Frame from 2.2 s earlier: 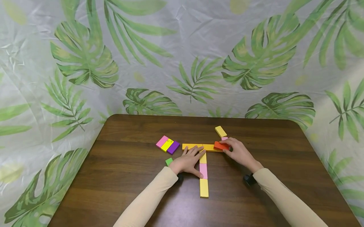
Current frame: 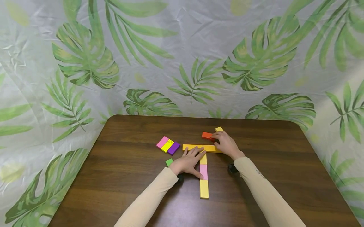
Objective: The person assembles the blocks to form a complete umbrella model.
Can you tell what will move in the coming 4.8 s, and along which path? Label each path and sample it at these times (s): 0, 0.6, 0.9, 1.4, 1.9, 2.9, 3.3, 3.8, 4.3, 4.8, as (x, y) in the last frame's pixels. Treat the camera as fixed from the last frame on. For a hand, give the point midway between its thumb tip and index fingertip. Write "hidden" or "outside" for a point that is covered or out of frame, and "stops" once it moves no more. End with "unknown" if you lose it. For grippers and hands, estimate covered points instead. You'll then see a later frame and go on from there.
red block: (208, 136) (208, 131) (208, 130) (208, 127) (210, 126) stops
right hand: (215, 139) (214, 136) (214, 135) (213, 134) (214, 132) (218, 132) (218, 132) (216, 132) (216, 132) (221, 134)

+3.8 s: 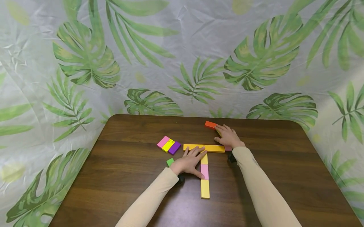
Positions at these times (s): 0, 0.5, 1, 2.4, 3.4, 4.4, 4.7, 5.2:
purple block: (175, 148) (175, 148) (175, 148) (175, 148) (175, 148) (175, 148) (179, 144) (184, 136)
right hand: (217, 132) (217, 131) (222, 133) (225, 136) (207, 155) unknown

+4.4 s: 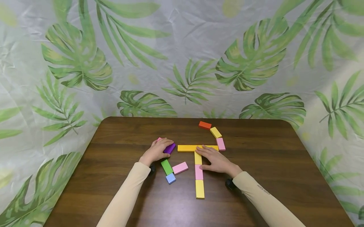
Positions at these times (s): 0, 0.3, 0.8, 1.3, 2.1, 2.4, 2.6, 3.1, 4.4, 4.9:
purple block: (169, 149) (173, 145) (178, 137) (181, 136) (181, 134) (183, 133) (185, 131) (188, 129) (192, 125) (192, 124)
left hand: (175, 148) (178, 144) (184, 136) (184, 135) (182, 139) (185, 137) (187, 136) (190, 134) (196, 131) (197, 130)

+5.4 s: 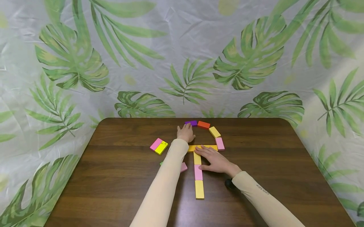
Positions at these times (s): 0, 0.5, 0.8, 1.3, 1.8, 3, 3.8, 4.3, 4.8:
bright yellow block: (162, 148) (162, 148) (162, 148) (162, 148) hidden (162, 149) (165, 146) (172, 139) (175, 138)

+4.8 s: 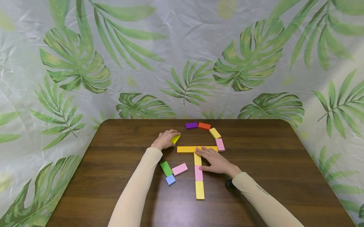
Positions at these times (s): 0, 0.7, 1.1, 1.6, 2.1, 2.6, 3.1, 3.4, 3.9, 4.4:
bright yellow block: (176, 139) (176, 137) (177, 136) (179, 133) stops

